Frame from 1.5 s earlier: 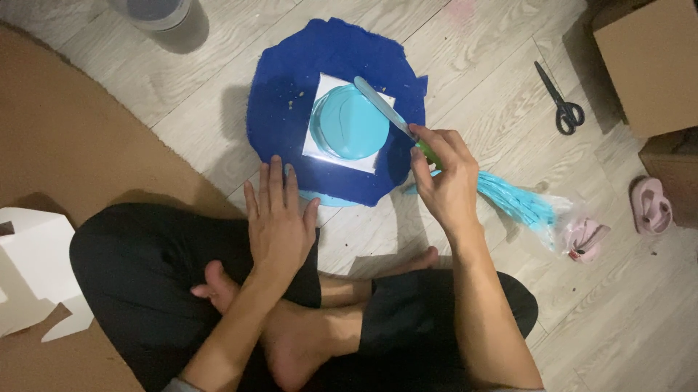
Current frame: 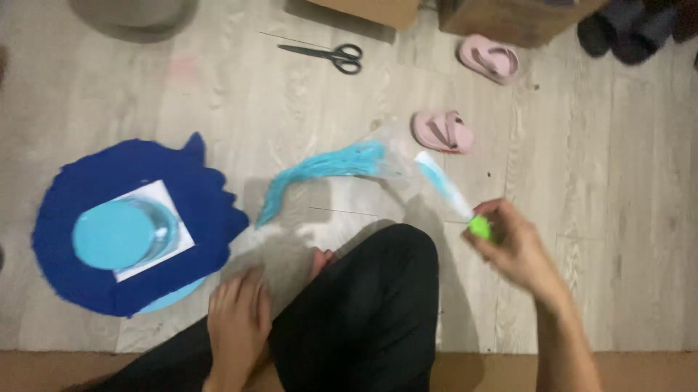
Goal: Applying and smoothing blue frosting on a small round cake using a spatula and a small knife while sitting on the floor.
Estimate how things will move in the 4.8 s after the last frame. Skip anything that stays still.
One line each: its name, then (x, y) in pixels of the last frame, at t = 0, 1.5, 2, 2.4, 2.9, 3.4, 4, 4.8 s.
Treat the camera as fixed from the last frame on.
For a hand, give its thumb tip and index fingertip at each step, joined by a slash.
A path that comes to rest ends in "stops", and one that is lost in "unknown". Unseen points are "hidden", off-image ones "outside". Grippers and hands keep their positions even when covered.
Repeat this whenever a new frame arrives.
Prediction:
green-handled icing spatula: (458, 201) hidden (320, 227) (193, 207) (168, 201) (161, 209) (149, 233) (387, 208)
turntable covered with dark blue cloth: (136, 226) (136, 226) (147, 230) (152, 217) (158, 211) (169, 205) (179, 196) (144, 206)
blue frosted cake on white board: (124, 233) (124, 233) (122, 237) (132, 226) (140, 220) (149, 216) (160, 207) (129, 211)
left hand: (264, 293)/(260, 271) (307, 231)/(290, 204) (180, 301)/(147, 291) (189, 294)/(154, 285) (186, 292)/(149, 285) (185, 292)/(148, 286) (181, 290)/(145, 284) (196, 310)/(188, 291)

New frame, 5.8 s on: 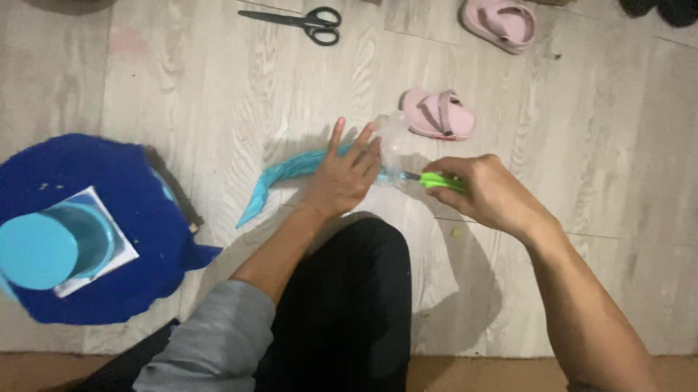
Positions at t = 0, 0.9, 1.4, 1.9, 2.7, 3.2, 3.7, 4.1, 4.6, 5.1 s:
green-handled icing spatula: (414, 177) (327, 250) (115, 289) (57, 275) (49, 282) (40, 292) (37, 310) (60, 369) (407, 258) (434, 195)
turntable covered with dark blue cloth: (85, 230) (134, 215) (154, 210) (153, 209) (155, 206) (158, 201) (161, 197) (163, 201) (101, 228) (101, 228)
blue frosted cake on white board: (51, 246) (105, 231) (128, 216) (127, 217) (133, 211) (140, 205) (145, 199) (147, 203) (69, 233) (69, 233)
piping bag of blue frosting: (313, 163) (282, 199) (282, 199) (282, 199) (282, 199) (282, 199) (282, 199) (282, 199) (282, 199) (323, 172)
left hand: (374, 162)/(379, 152) (164, 341)/(113, 327) (98, 353)/(59, 345) (83, 356)/(63, 349) (75, 358)/(59, 349) (76, 355)/(62, 345) (79, 352)/(64, 343) (77, 361)/(64, 352) (180, 344)/(172, 319) (388, 194)/(401, 164)
right hand: (441, 194)/(432, 175) (351, 301)/(345, 265) (146, 316)/(132, 293) (92, 296)/(71, 279) (87, 302)/(66, 285) (82, 311)/(54, 296) (80, 327)/(52, 313) (100, 381)/(73, 368) (410, 304)/(420, 276) (459, 216)/(451, 192)

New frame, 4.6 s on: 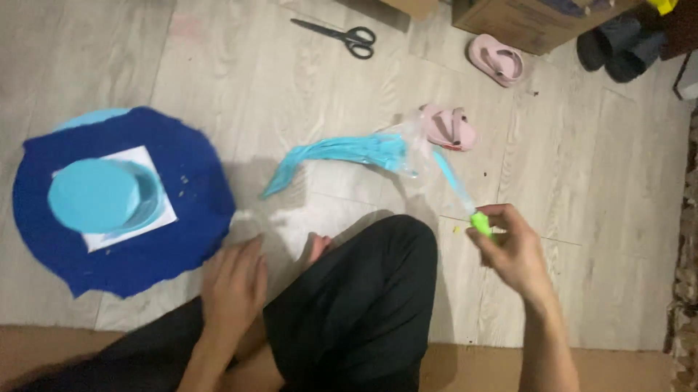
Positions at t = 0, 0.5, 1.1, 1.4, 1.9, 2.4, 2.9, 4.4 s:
green-handled icing spatula: (465, 197) (475, 161) (563, 204) (565, 238) (364, 224) (179, 185) (165, 189) (431, 225)
turntable covered with dark blue cloth: (124, 201) (124, 201) (124, 201) (124, 201) (205, 175) (199, 177) (205, 174) (164, 190)
blue frosted cake on white board: (105, 197) (105, 197) (105, 197) (105, 197) (201, 166) (200, 166) (206, 164) (153, 184)
piping bag of blue frosting: (349, 149) (381, 140) (403, 162) (390, 180) stops
left hand: (261, 265)/(260, 238) (433, 164)/(446, 139) (463, 169)/(467, 157) (349, 213)/(332, 190) (213, 281)/(174, 267) (178, 286)/(145, 275) (177, 285)/(143, 277) (225, 295)/(221, 277)
right hand: (466, 234)/(473, 212) (495, 177)/(488, 160) (585, 231)/(585, 213) (560, 239)/(562, 216) (365, 243)/(361, 218) (204, 207)/(191, 188) (192, 214)/(180, 195) (446, 257)/(444, 234)

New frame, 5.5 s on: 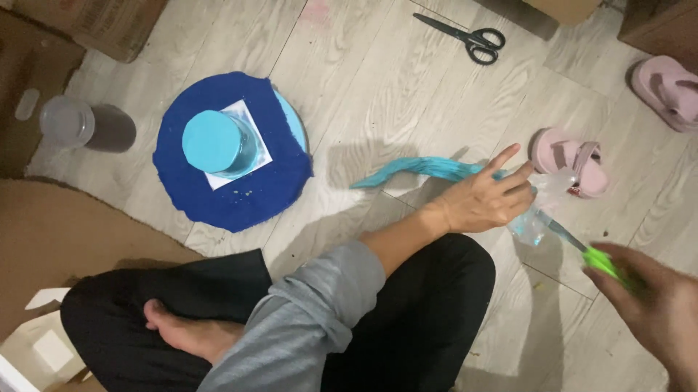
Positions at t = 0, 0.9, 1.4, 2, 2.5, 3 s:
green-handled icing spatula: (578, 246) (444, 238) (244, 164) (210, 138) (211, 143) (212, 157)
turntable covered with dark blue cloth: (232, 151) (259, 145) (267, 144) (283, 147) stops
blue frosted cake on white board: (220, 144) (254, 140) (267, 144) (284, 150) stops
piping bag of blue frosting: (453, 170) (410, 171) stops
left hand: (520, 197)/(527, 194) (232, 235)/(201, 216) (183, 224)/(160, 210) (182, 221)/(162, 207) (180, 221)/(161, 206) (198, 229)/(183, 216)
right hand: (594, 277)/(603, 251) (434, 259)/(444, 229) (254, 187)/(252, 164) (229, 150)/(219, 137) (230, 154)/(218, 142) (230, 167)/(218, 155)

